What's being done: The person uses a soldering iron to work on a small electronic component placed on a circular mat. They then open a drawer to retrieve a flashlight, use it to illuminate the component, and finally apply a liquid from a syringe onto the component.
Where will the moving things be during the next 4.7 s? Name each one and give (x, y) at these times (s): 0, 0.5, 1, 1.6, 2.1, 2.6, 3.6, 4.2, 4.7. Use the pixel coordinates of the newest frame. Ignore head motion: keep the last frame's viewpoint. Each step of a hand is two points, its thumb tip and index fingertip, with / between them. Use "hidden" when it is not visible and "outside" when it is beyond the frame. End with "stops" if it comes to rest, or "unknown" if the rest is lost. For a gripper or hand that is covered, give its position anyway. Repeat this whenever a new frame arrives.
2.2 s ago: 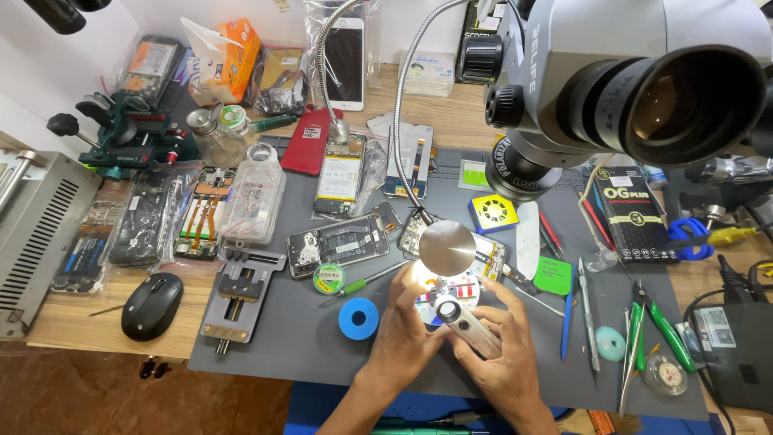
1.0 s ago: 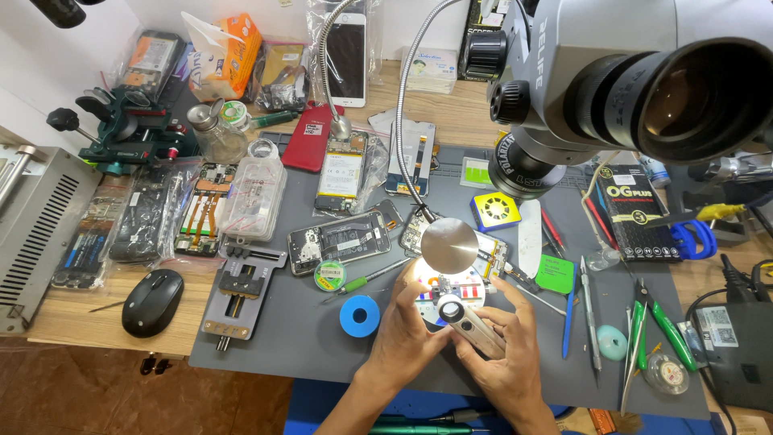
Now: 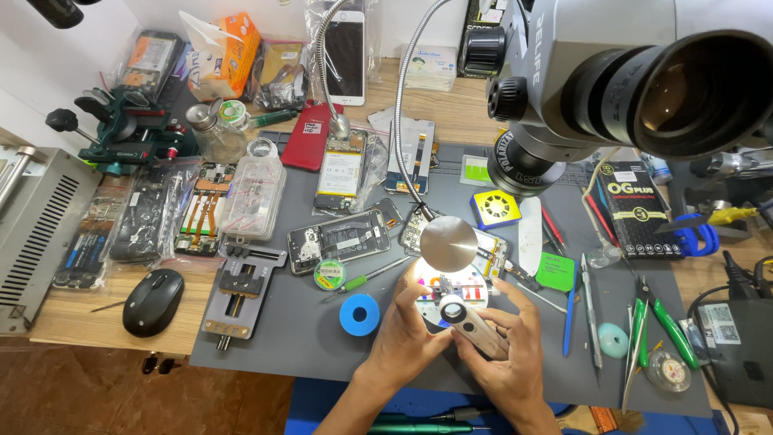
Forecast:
white handheld magnifier light: (473, 327) (472, 327) (502, 325) (624, 317) (641, 272) (646, 278) stops
round white circuit board holder: (453, 296) (453, 297) (450, 302) (448, 316) (435, 323) (438, 324) (455, 332) (451, 324) (452, 322)
small black circuit board: (444, 289) (444, 289) (447, 292) (452, 310) (440, 319) (436, 318) (457, 328) (445, 317) (450, 319)
small clear dropper bottle: (604, 256) (604, 256) (604, 256) (604, 256) (604, 256) (624, 270) (529, 307) (522, 307) (522, 307)
left hand: (459, 324)/(427, 295) (461, 323)/(427, 297) (463, 329)/(427, 296) (469, 357)/(426, 308) (454, 369)/(422, 307) (457, 367)/(420, 302) (463, 377)/(460, 312) (450, 319)/(443, 290) (452, 301)/(451, 308)
right hand: (457, 336)/(479, 312) (456, 335)/(480, 311) (482, 330)/(516, 310) (626, 321)/(638, 303) (640, 285)/(654, 270) (607, 277)/(628, 264) (521, 321)/(532, 298) (476, 354)/(493, 314) (478, 354)/(500, 317)

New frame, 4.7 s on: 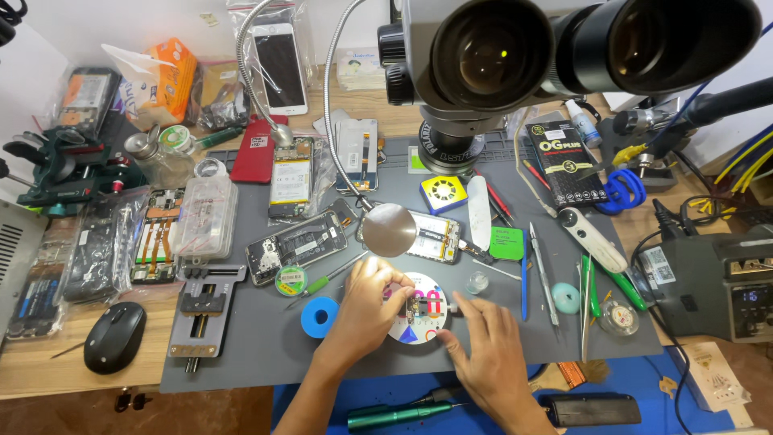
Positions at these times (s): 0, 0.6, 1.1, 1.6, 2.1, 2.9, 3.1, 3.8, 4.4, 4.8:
small black circuit board: (412, 306) (416, 313) (395, 343) (402, 349) (407, 363) (397, 384) (379, 382) (386, 381) (394, 384) (387, 379)
blue-lined drawer: (483, 399) (483, 399) (483, 399) (483, 399) (489, 403) (491, 434) stops
purple toothbrush: hidden hidden hidden hidden hidden (421, 399) (430, 393) (471, 393) stops
green metallic rotary pen: (401, 416) (401, 416) (401, 416) (401, 416) (401, 416) (401, 416) (401, 416) (528, 401) (599, 391) (599, 391)
dark gray precision screwdriver: (437, 395) (437, 395) (437, 395) (437, 395) (437, 395) (437, 395) (437, 395) outside (550, 419) hidden
dark syringe with plunger: hidden hidden hidden hidden hidden (433, 419) (444, 406) (478, 412) stops
left hand: (410, 287)/(411, 294) (412, 309)/(409, 311) (379, 339)/(384, 333) (390, 356)/(396, 346) (390, 370)/(397, 358) (385, 400)/(392, 380) (367, 396)/(374, 375) (372, 395)/(378, 370) (380, 396)/(388, 375) (374, 392)/(381, 371)
right hand: (443, 334)/(460, 296) (458, 321)/(463, 302) (480, 323)/(479, 310) outside/(474, 428) outside (432, 429)/(438, 407) (450, 413)/(459, 395) (543, 429)/(534, 404) (539, 407)/(545, 387) (494, 422)/(493, 393)

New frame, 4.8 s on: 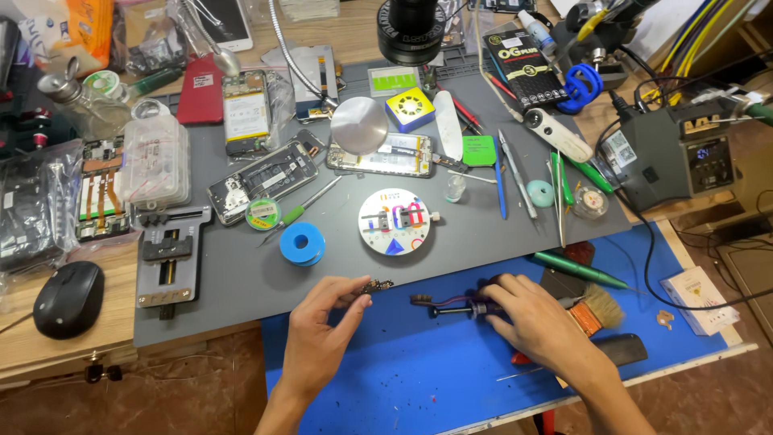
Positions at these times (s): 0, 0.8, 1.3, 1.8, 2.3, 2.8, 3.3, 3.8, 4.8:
small black circuit board: (378, 285) (376, 288) (385, 297) (395, 309) (400, 311) (400, 309) (396, 308) (396, 307) (394, 322)
small clear dropper bottle: (455, 187) (455, 187) (471, 271) (440, 301) (441, 304) (436, 307) (442, 302) (463, 214) (455, 215)
purple toothbrush: (459, 298) (459, 298) (459, 298) (459, 298) (459, 298) (459, 298) (459, 298) (459, 298) (439, 317)
left hand: (366, 299)/(371, 279) (364, 298)/(375, 282) (376, 308)/(385, 289) (387, 319)/(397, 296) (388, 320)/(397, 299) (391, 320)/(399, 300) (387, 318)/(395, 297) (384, 318)/(392, 300) (384, 331)/(394, 314)
right hand: (485, 323)/(482, 298) (464, 228)/(479, 189) (462, 291)/(461, 253) (454, 310)/(437, 290) (454, 312)/(439, 293) (454, 315)/(432, 297) (459, 305)/(442, 289) (461, 229)/(464, 202) (458, 307)/(467, 302)

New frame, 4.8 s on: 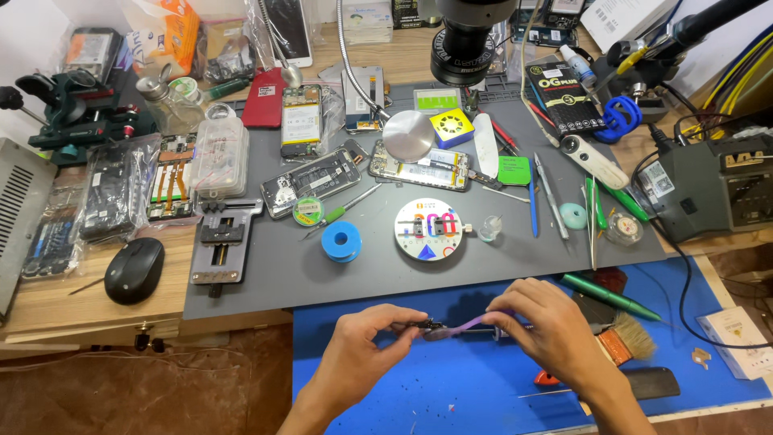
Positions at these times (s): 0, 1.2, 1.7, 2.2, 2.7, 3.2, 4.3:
small black circuit board: (425, 324) (428, 334) (427, 333) (426, 325) (414, 305) (411, 306) (431, 316)
small clear dropper bottle: (489, 227) (489, 227) (489, 227) (489, 227) (489, 227) (501, 242) (471, 315)
purple toothbrush: (469, 325) (480, 327) (475, 329) (479, 332) (478, 317) stops
left hand: (414, 331)/(425, 316) (421, 341)/(434, 326) (420, 344)/(433, 329) (416, 335)/(425, 317) (405, 318)/(408, 298) (407, 320)/(411, 298) (422, 329)/(428, 309)
right hand: (488, 318)/(496, 314) (489, 323)/(497, 317) (485, 325)/(491, 319) (493, 324)/(499, 322) (489, 317)/(494, 319) (484, 256)/(492, 230) (490, 321)/(472, 306)

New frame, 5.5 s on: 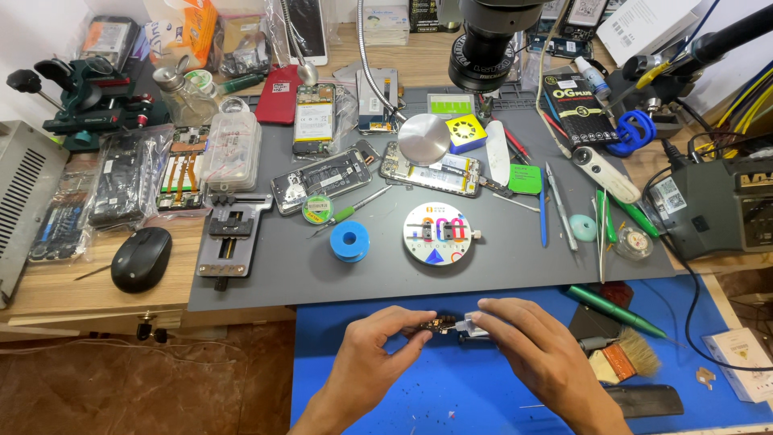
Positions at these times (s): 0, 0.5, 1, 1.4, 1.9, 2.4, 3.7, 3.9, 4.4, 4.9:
small black circuit board: (437, 323) (437, 320) (429, 318) (425, 311) (420, 318) (439, 348) (438, 338) stops
small clear dropper bottle: (475, 324) (479, 320) (525, 257) stops
purple toothbrush: (487, 320) (487, 320) (487, 320) (489, 318) (496, 327) (479, 345) (489, 333) stops
left hand: (429, 334)/(438, 316) (425, 332)/(432, 311) (420, 327)/(427, 309) (413, 322)/(420, 303) (409, 323)/(420, 306) (431, 348)/(445, 334) stops
right hand: (491, 333)/(474, 316) (496, 329)/(479, 311) (524, 272)/(532, 250) (515, 320)/(513, 312) (524, 325)/(521, 319) (493, 335)/(506, 326) stops

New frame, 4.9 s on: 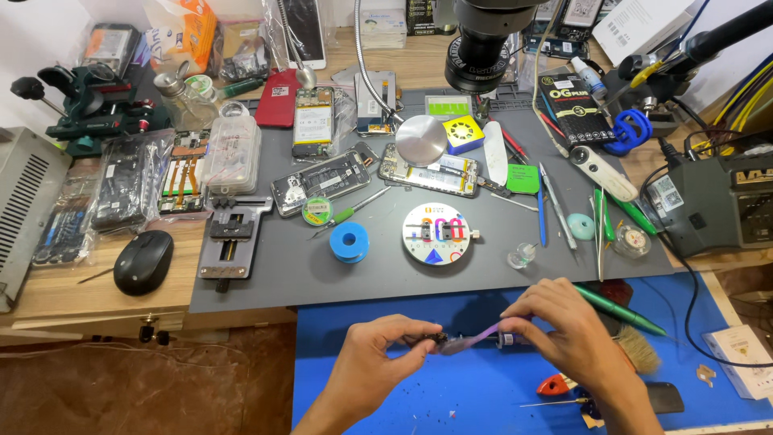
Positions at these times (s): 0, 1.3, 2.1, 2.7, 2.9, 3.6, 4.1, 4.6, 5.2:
small black circuit board: (437, 340) (429, 367) (426, 352) (424, 314) (425, 312) (422, 313) (421, 314) (429, 313) (429, 314)
purple toothbrush: (484, 334) (474, 350) (483, 337) (477, 308) (473, 315) (474, 314) (478, 308) (473, 322) (477, 319)
left hand: (432, 346)/(443, 331) (425, 361)/(428, 372) (419, 344)/(422, 353) (418, 329)/(420, 307) stops
right hand: (495, 329)/(502, 325) (488, 337)/(495, 338) (500, 327)/(505, 327) (496, 307)/(496, 318) stops

